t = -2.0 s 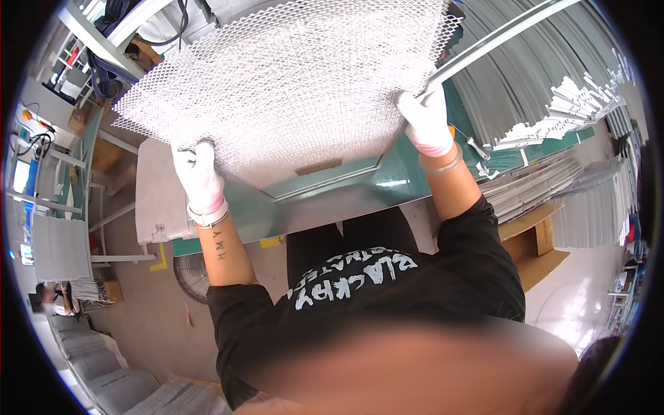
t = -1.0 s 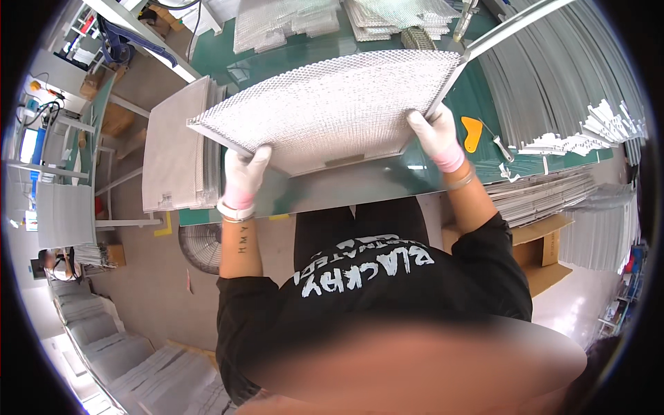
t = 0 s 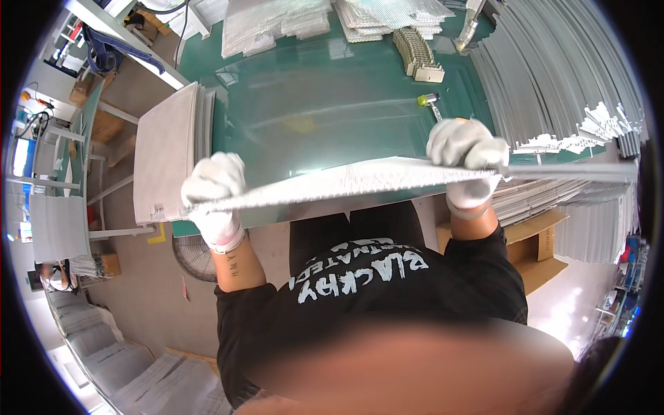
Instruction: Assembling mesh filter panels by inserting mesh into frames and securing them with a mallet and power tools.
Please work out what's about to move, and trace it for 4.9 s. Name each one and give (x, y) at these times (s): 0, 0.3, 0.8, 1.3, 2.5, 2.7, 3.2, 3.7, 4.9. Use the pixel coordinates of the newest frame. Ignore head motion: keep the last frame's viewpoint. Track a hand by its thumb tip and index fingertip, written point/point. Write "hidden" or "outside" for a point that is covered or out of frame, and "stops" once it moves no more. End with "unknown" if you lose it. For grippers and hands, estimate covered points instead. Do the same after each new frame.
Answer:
metal-framed mesh filter panel: (348, 179) (368, 223) (361, 233) (347, 126) (349, 122) (351, 121) (349, 134) (366, 135) (366, 134)
left hand: (222, 199)/(226, 191) (259, 297)/(301, 282) (368, 180)/(380, 151) (227, 217)/(252, 157) (236, 122)/(228, 110) (239, 124)/(233, 115) (241, 132)/(231, 119) (251, 160)/(244, 141) (250, 149)/(242, 133)
right hand: (480, 182)/(470, 173) (460, 237)/(457, 227) (467, 238)/(444, 231) (436, 79)/(437, 81) (464, 81)/(450, 70) (451, 81)/(451, 74) (434, 120)/(444, 110) (457, 99)/(452, 96) (437, 106)/(508, 55)

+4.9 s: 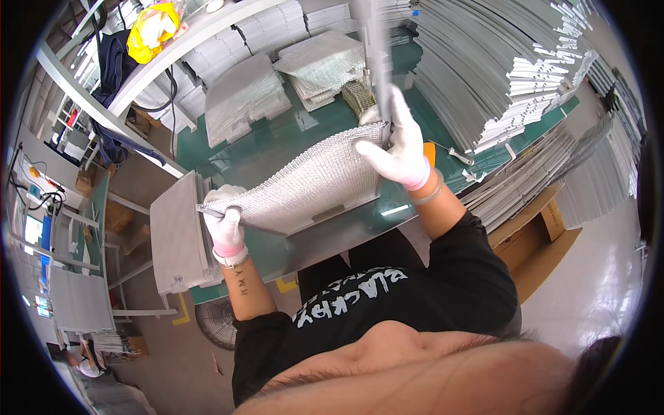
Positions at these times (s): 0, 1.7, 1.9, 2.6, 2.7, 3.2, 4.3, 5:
metal-framed mesh filter panel: (311, 182) (292, 196) (289, 199) (279, 195) (278, 194) (281, 192) (280, 198) (348, 235)
left hand: (237, 211)/(231, 202) (240, 197)/(230, 189) (242, 200)/(229, 195) (239, 186)/(201, 189) (235, 183)/(201, 187) (230, 190)/(202, 177) (236, 197)/(215, 189) (347, 312)/(338, 301)
right hand: (359, 143)/(394, 77) (321, 155)/(281, 158) (309, 163)/(279, 164) (302, 159)/(252, 159) (299, 158)/(248, 156) (296, 154)/(248, 153) (302, 163)/(250, 166) (475, 143)/(429, 119)

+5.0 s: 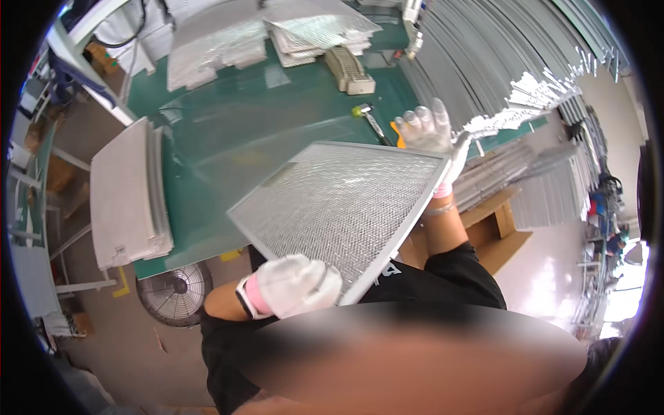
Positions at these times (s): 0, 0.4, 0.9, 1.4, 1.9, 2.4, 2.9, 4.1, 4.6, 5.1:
metal-framed mesh filter panel: (340, 207) (328, 205) (312, 201) (282, 236) (288, 244) (284, 249) (280, 224) (267, 215) (255, 184) (255, 141)
orange plastic scraper: (397, 134) (399, 133) (401, 133) (403, 133) (400, 132) (396, 130) (354, 167) (401, 130) stops
mallet with yellow-green tip and black handle: (376, 127) (376, 127) (376, 127) (376, 127) (376, 127) (376, 127) (376, 127) (376, 127) (392, 126) (443, 125)
left hand: (338, 296)/(331, 284) (377, 283)/(398, 284) (375, 262)/(402, 257) (367, 293)/(390, 284) (365, 300)/(388, 291) (374, 297)/(398, 286) (376, 265)/(387, 251) (384, 235)/(390, 224) (353, 165)/(358, 131) (349, 145)/(352, 107)
right hand: (474, 136)/(435, 101) (436, 129)/(402, 108) (404, 129)/(395, 117) (401, 148)/(404, 136) (398, 141)/(409, 132) (403, 142)/(402, 132) (370, 172)/(371, 166) (415, 126)/(421, 114) (395, 148)/(394, 132) (431, 164)/(423, 134)

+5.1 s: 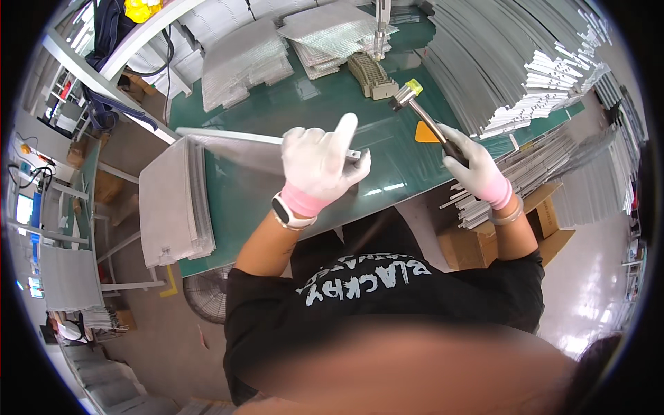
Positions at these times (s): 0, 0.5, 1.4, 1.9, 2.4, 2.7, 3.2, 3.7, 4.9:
metal-framed mesh filter panel: (270, 154) (257, 130) (264, 131) (266, 131) (260, 132) (258, 131) (255, 132) (260, 132) (255, 136)
mallet with yellow-green tip and black handle: (430, 121) (447, 77) (481, 48) (424, 95) (415, 105) (437, 133) (419, 118) (386, 112) (404, 94)
left hand: (359, 150)/(353, 114) (343, 118)/(323, 119) (358, 122)/(337, 93) (362, 124)/(340, 91) (339, 125)/(331, 101) (335, 128)/(328, 106) (330, 132)/(321, 105) (340, 122)/(306, 75) (344, 131)/(318, 89)
right hand: (451, 161)/(441, 131) (471, 127)/(466, 74) (494, 111)/(497, 56) (451, 142)/(447, 88) (443, 146)/(434, 109) (418, 172)/(430, 139) (412, 159)/(419, 123) (441, 140)/(409, 101) (436, 130)/(417, 86)

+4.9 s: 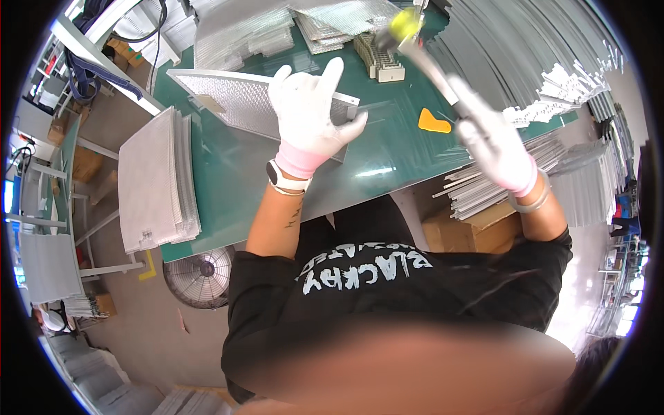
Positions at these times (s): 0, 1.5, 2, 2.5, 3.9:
metal-framed mesh filter panel: (261, 107) (251, 118) (263, 98) (263, 99) (259, 106)
mallet with yellow-green tip and black handle: (440, 81) (404, 133) stops
left hand: (360, 111)/(342, 62) (332, 108)/(327, 93) (359, 98)/(349, 81) (357, 103)/(355, 82) (348, 110)/(340, 98)

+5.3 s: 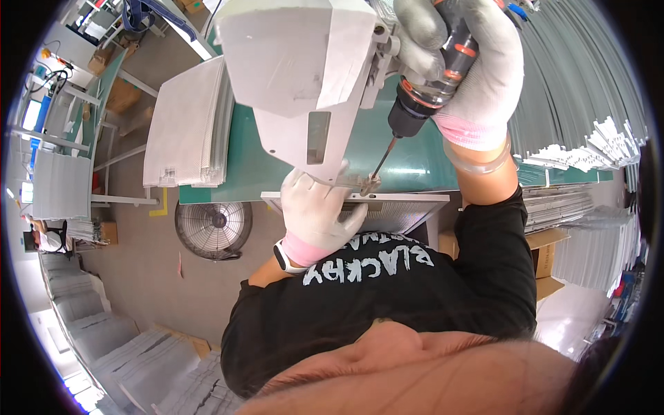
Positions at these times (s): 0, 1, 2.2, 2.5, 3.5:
metal-framed mesh filter panel: (368, 213) (391, 224) (331, 130) (331, 130) (326, 132)
mallet with yellow-green tip and black handle: (451, 138) (451, 138) (451, 138) (451, 138) (375, 211)
orange power screwdriver with grey screw feeder: (399, 62) (436, 105) hidden hidden (561, 40)
left hand: (353, 204)/(349, 188) (377, 223)/(382, 200) (308, 51)/(294, 50) (299, 51)/(283, 49) (318, 211)/(323, 191)
right hand: outside (430, 140)/(405, 79) unknown

